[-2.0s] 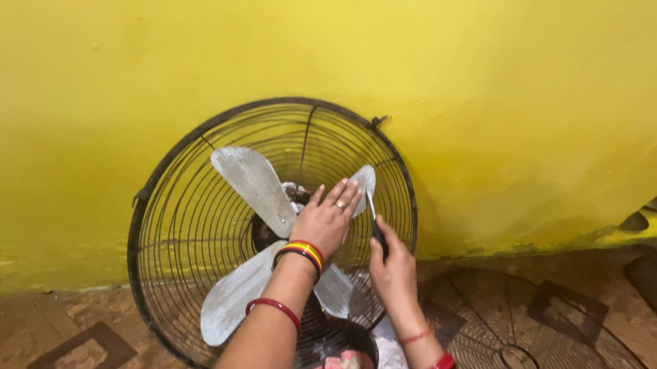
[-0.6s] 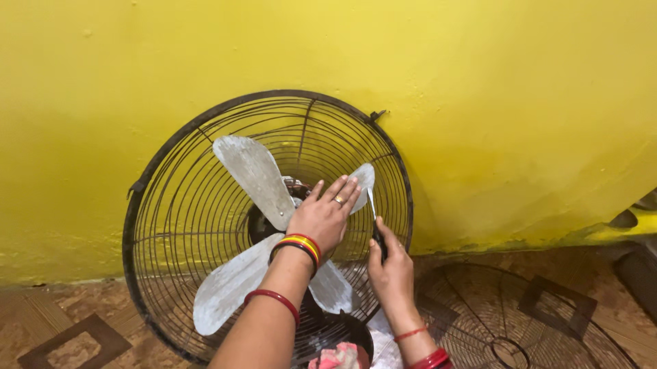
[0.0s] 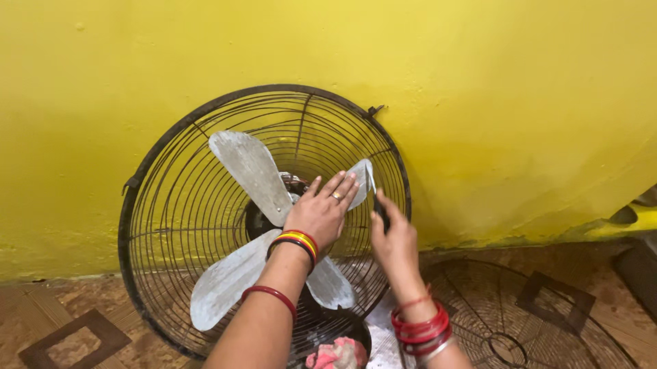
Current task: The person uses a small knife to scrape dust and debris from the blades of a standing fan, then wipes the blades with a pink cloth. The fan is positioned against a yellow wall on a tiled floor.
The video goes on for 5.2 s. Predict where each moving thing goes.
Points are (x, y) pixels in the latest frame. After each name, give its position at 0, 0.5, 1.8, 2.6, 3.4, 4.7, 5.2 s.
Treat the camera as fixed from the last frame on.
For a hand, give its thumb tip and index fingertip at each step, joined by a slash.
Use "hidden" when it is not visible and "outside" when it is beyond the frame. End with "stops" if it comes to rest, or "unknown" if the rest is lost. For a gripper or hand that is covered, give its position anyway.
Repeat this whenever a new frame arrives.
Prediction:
small black-handled knife: (375, 195) (375, 214) (375, 195) (369, 198) (369, 210) (368, 189) (376, 213)

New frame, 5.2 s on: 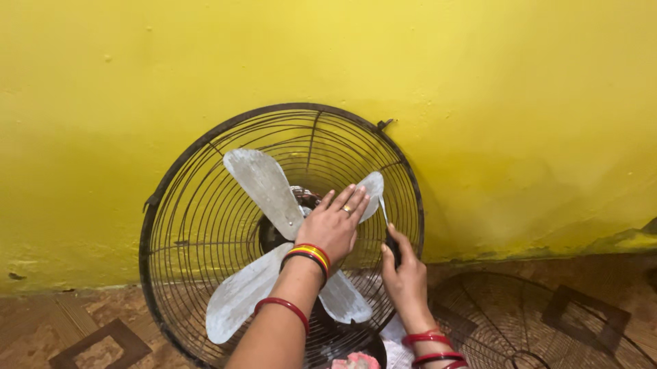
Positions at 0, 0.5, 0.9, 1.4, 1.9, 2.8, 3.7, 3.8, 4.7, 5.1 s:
small black-handled knife: (388, 227) (390, 219) (387, 204) (385, 196) (390, 227) (384, 239) (334, 199) (333, 198) (330, 199) (338, 213)
silver four-blade fan rotor: (304, 241) (304, 240) (301, 243) (303, 242) (314, 238) (308, 256) (313, 234) (312, 235) (307, 237) (310, 244)
left hand: (351, 228)/(364, 193) (354, 226)/(366, 193) (353, 231)/(366, 197) (353, 227)/(364, 194) (363, 235)/(379, 202) (319, 249)/(312, 207) (318, 232)/(319, 192) (319, 238)/(320, 194) (324, 235)/(316, 192) (333, 237)/(318, 186)
right hand: (382, 232)/(390, 212) (388, 248)/(395, 230) (384, 224)/(392, 205) (386, 217)/(392, 198) (387, 244)/(396, 225) (387, 264)/(393, 242) (344, 220)/(341, 197) (342, 216)/(337, 193) (340, 224)/(337, 199) (346, 246)/(345, 212)

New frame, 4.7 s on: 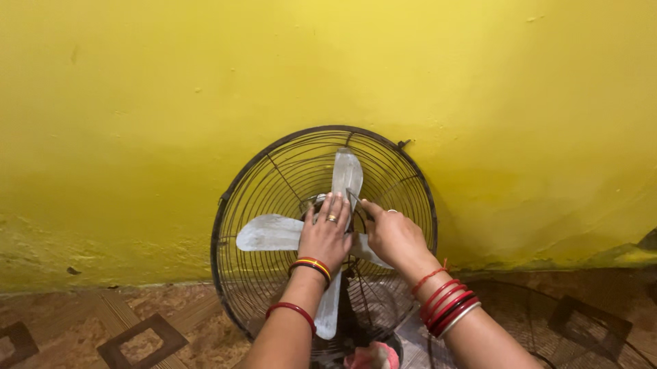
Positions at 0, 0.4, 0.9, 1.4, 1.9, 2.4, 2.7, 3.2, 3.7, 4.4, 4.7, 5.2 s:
small black-handled knife: (360, 204) (365, 216) (365, 194) (365, 198) (357, 209) (379, 210) (375, 190) (377, 202) (373, 223) (371, 191) (369, 192) (365, 192)
left hand: (351, 237)/(346, 199) (359, 239)/(347, 194) (358, 243)/(348, 194) stops
right hand: (369, 225)/(365, 205) (372, 245)/(371, 216) (369, 218)/(371, 194) (367, 220)/(370, 197) (363, 220)/(364, 199) (380, 234)/(382, 214) (375, 208)/(379, 190) (381, 222)/(382, 204) (380, 241)/(380, 222) (377, 209)/(382, 192) (377, 207)/(380, 195) (371, 207)/(372, 188)

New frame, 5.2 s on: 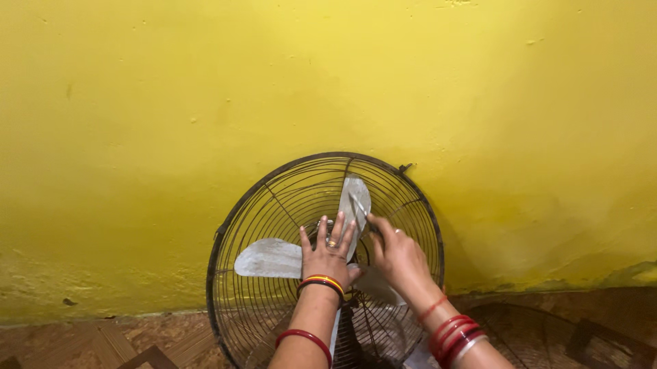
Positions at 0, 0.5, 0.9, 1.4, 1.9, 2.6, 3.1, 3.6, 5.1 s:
small black-handled knife: (366, 215) (370, 205) (372, 203) (370, 222) (371, 225) (375, 222) (381, 220) (382, 217) (387, 224)
right hand: (373, 230)/(373, 211) (373, 226)/(374, 207) (376, 223)/(377, 206) (376, 236)/(375, 218) (376, 236)/(375, 218) (378, 238)/(381, 217) (385, 235)/(387, 217) (388, 237)/(390, 220) (392, 240)/(393, 223)

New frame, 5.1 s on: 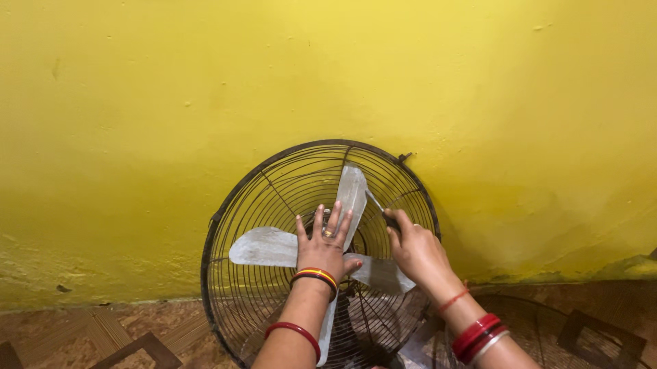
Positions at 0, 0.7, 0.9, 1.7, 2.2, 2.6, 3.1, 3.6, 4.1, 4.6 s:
small black-handled knife: (383, 212) (380, 217) (382, 204) (375, 228) (388, 237) (377, 236) (378, 251) (376, 232) (375, 223) (371, 237)
left hand: (360, 265)/(350, 208) (361, 266)/(349, 209) (362, 266)/(351, 210) (364, 265)/(354, 210) (355, 279)/(312, 240) (348, 287)/(329, 233) (351, 274)/(330, 217) (352, 269)/(347, 214) stops
right hand: (388, 228)/(389, 211) (387, 228)/(387, 213) (387, 219)/(388, 206) (385, 245)/(383, 227) (393, 253)/(391, 230) (388, 256)/(385, 231) (390, 268)/(386, 250) (385, 250)/(381, 230) (384, 248)/(381, 232) (383, 257)/(381, 238)

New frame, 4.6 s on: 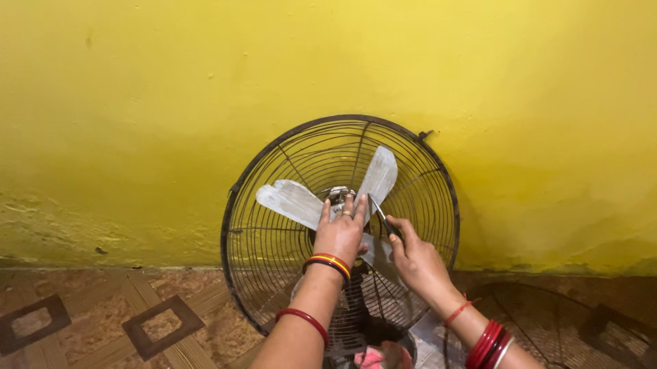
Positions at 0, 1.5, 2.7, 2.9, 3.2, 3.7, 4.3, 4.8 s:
small black-handled knife: (384, 217) (378, 212) (379, 215) (378, 217) (382, 214) (381, 244) (376, 252) (379, 259)
left hand: (365, 249)/(363, 193) (361, 246)/(359, 193) (361, 246)/(359, 192) (361, 246)/(360, 193) (362, 246)/(360, 193) (366, 252)/(336, 199) (365, 256)/(342, 202) (364, 260)/(346, 209)
right hand: (395, 237)/(393, 219) (382, 231)/(387, 214) (380, 230)/(386, 215) (380, 226)/(386, 210) (381, 224)/(389, 208) (390, 269)/(390, 246) (383, 274)/(387, 251) (383, 282)/(387, 262)

